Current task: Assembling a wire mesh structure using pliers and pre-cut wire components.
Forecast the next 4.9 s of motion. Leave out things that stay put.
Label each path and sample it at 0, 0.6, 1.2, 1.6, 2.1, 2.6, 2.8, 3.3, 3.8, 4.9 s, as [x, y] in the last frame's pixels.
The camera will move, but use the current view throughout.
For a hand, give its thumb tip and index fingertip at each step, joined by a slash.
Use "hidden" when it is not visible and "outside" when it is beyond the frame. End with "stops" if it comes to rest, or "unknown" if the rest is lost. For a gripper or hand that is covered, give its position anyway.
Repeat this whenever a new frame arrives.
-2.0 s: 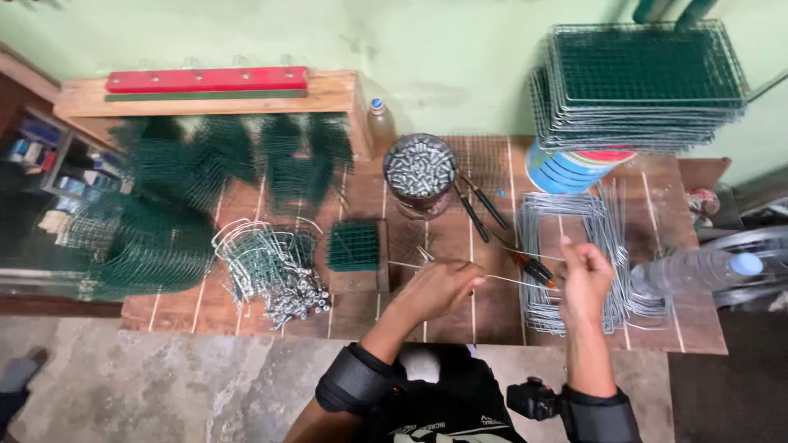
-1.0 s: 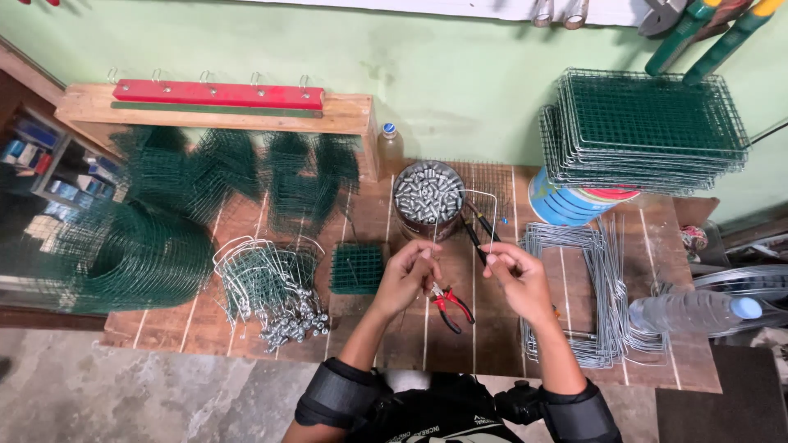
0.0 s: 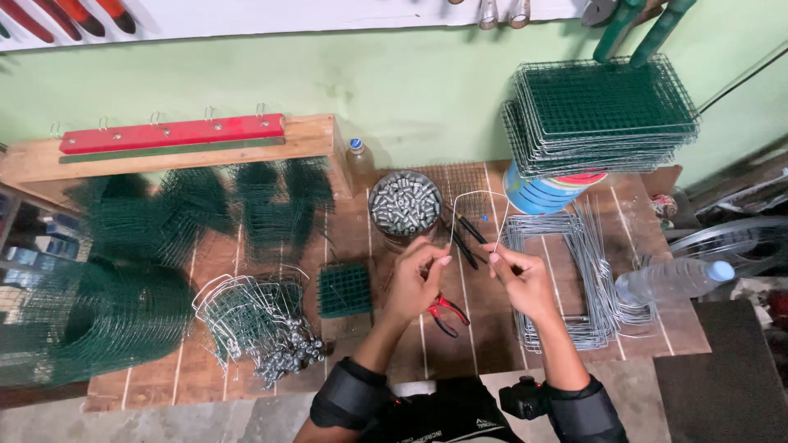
U-shaped silver wire frame: [481, 192] [479, 186] [480, 182] [481, 184] [482, 186] [470, 195] [467, 199] [460, 204] [466, 201] [472, 184]
left hand: [447, 258]/[447, 254] [443, 239]/[449, 234] [446, 242]/[444, 220] [452, 250]/[451, 226] [454, 249]/[453, 227] [440, 229]/[450, 212] [438, 236]/[445, 221] [432, 234]/[433, 223] [439, 232]/[442, 208] [441, 258]/[448, 240]
right hand: [493, 256]/[484, 249] [490, 260]/[480, 251] [502, 248]/[511, 215] [500, 246]/[513, 210] [504, 247]/[517, 211] [496, 254]/[502, 221] [495, 258]/[500, 225] [486, 263]/[489, 231] [490, 263]/[487, 238] [501, 245]/[493, 230]

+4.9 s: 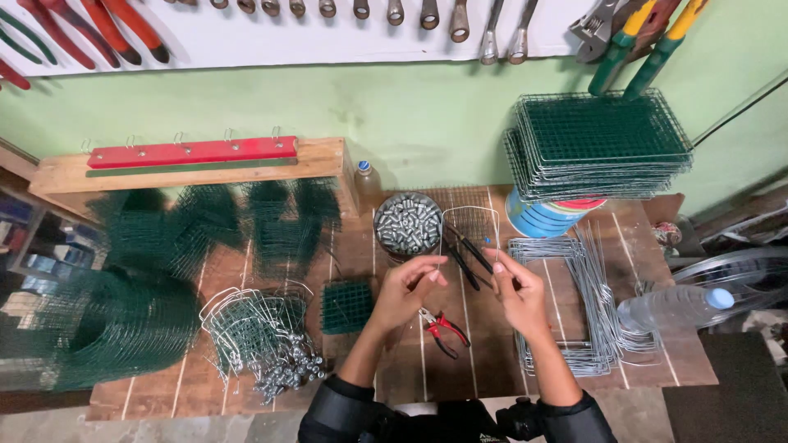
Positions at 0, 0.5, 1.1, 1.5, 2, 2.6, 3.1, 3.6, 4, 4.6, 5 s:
U-shaped silver wire frame: [469, 207] [467, 208] [465, 211] [463, 226] [432, 253] [329, 265] [251, 239] [267, 216] [264, 209] [284, 189] [290, 179]
small green wire mesh piece: [347, 305] [347, 305] [347, 305] [347, 305] [347, 305] [347, 305] [347, 305] [335, 297] [329, 290] [296, 235] [297, 215]
left hand: [437, 276]/[444, 260] [438, 278]/[444, 262] [428, 277]/[433, 262] [431, 279]/[432, 272] [406, 294]/[401, 317] [316, 324]/[315, 350] [245, 302]/[252, 322] [254, 280]/[261, 294] [253, 274]/[262, 286] [266, 262]/[269, 266] [270, 250]/[268, 237]
right hand: [496, 267]/[489, 252] [492, 272]/[486, 248] [486, 285]/[480, 270] [474, 293]/[473, 285] [447, 305]/[449, 302] [378, 316]/[379, 324] [362, 313]/[360, 296] [360, 314]/[360, 302] [359, 301]/[362, 285] [331, 238]/[334, 222] [330, 232]/[334, 218]

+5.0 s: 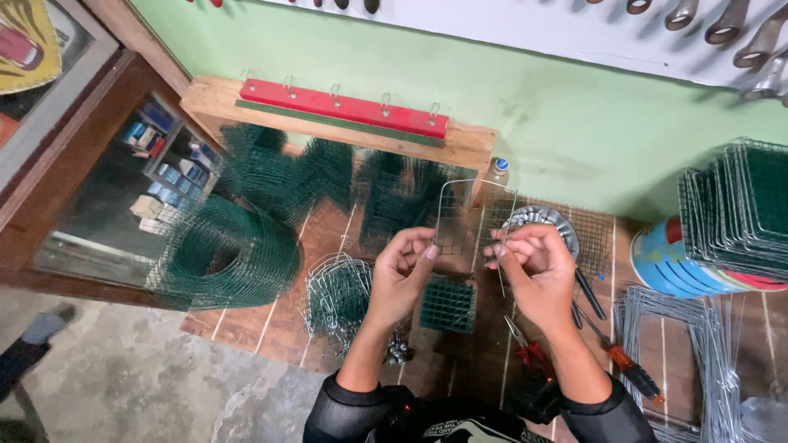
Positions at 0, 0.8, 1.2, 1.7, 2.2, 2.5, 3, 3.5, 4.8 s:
U-shaped silver wire frame: [478, 181] [499, 174] [506, 171] [525, 176] [518, 170] [519, 175] [516, 177] [515, 185] [550, 214]
small green wire mesh piece: [473, 221] [493, 210] [506, 209] [524, 215] [516, 211] [517, 215] [515, 215] [512, 226] [547, 260]
left hand: [434, 250]/[434, 235] [446, 244]/[451, 233] [458, 244]/[464, 233] [473, 245]/[481, 234] [470, 243]/[477, 232] [472, 247]/[478, 236] [470, 252]/[475, 239] [467, 263]/[472, 249] [501, 298]/[504, 282]
right hand: [502, 249]/[514, 236] [528, 245]/[538, 231] [527, 264]/[538, 235] [542, 264]/[537, 254] [540, 266]/[533, 252] [542, 266]/[538, 253] [541, 272]/[539, 260] [541, 279]/[540, 266] [570, 295]/[569, 301]

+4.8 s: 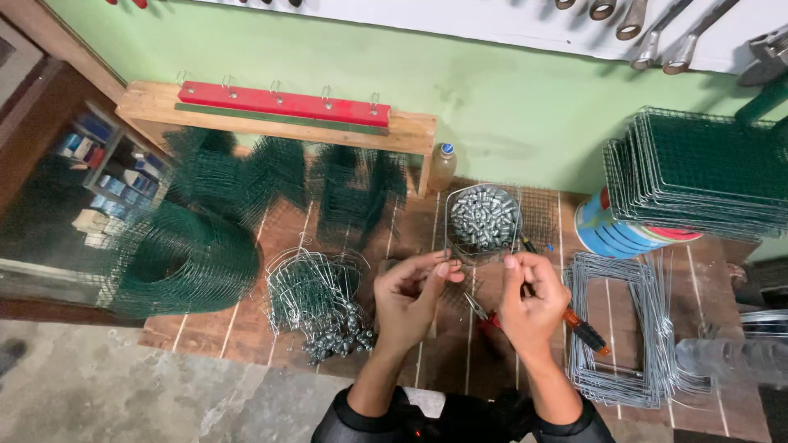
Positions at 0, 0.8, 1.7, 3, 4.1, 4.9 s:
U-shaped silver wire frame: [483, 186] [489, 190] [491, 186] [488, 197] [474, 206] [476, 194]
small green wire mesh piece: [483, 229] [486, 235] [480, 234] [474, 260] [464, 260] [463, 252]
left hand: [445, 269]/[448, 254] [448, 275]/[450, 260] [437, 269]/[436, 259] [427, 275]/[430, 267] [427, 257]/[428, 258] [428, 252]/[426, 254]
right hand: [508, 259]/[508, 265] [513, 266]/[517, 270] [510, 272]/[506, 273] [502, 282]/[502, 281] [489, 284]/[496, 279] [486, 277]/[492, 279]

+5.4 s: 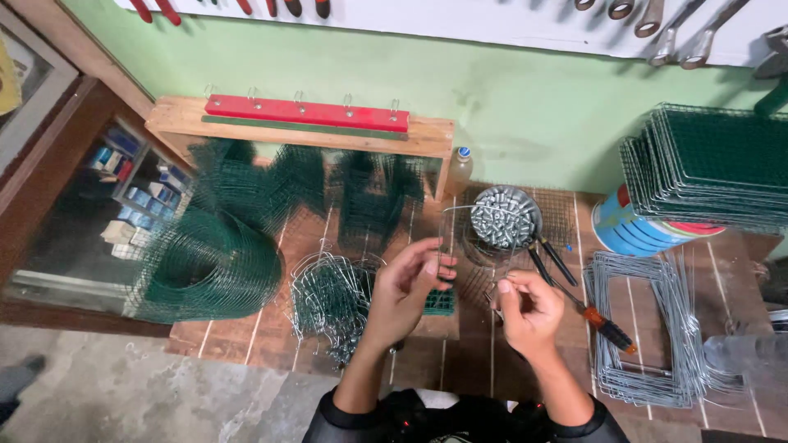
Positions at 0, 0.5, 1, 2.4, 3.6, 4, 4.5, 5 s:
U-shaped silver wire frame: [479, 207] [465, 215] [468, 237] [480, 249] [527, 236] [529, 233] [528, 240] [531, 249]
small green wire mesh piece: [472, 261] [460, 267] [462, 276] [471, 279] [522, 270] [523, 268] [523, 277] [525, 284]
left hand: [435, 264]/[441, 242] [426, 268]/[433, 253] [428, 284]/[431, 254] [441, 265]/[440, 258] [488, 255]/[489, 242] [491, 244]/[490, 246] [482, 254]/[490, 249] [485, 263]/[495, 262]
right hand: [503, 282]/[503, 280] [492, 281]/[494, 270] [505, 267]/[502, 256] [510, 282]/[513, 278] [562, 265]/[563, 267] [557, 265]/[560, 266] [563, 262]/[566, 263] [562, 266]/[568, 265]

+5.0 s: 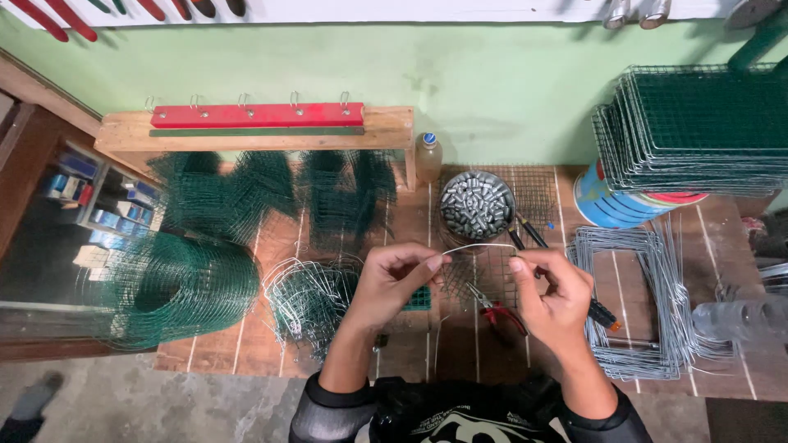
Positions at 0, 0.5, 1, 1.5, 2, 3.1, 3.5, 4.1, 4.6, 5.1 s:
U-shaped silver wire frame: [481, 245] [489, 243] [497, 240] [486, 233] [469, 233] [500, 250] [507, 254] [523, 253] [516, 247] [511, 246]
small green wire mesh piece: [478, 282] [487, 281] [494, 277] [480, 270] [465, 269] [493, 283] [500, 288] [511, 283] [508, 279] [502, 276]
left hand: [436, 263]/[446, 261] [448, 265]/[453, 262] [456, 254]/[461, 253] [450, 235]/[450, 241] [428, 237]/[436, 242] [462, 272]/[486, 264] [482, 288]/[482, 242] [481, 286]/[453, 237] [480, 286]/[457, 237] [471, 278]/[449, 224]
right hand: [515, 260]/[520, 257] [527, 259]/[527, 259] [532, 260]/[536, 258] [517, 261]/[524, 260] [499, 261]/[505, 262] [533, 283]/[537, 275] [538, 281]/[545, 276] [552, 278]/[563, 277] [549, 268]/[556, 271] [554, 273]/[544, 260]

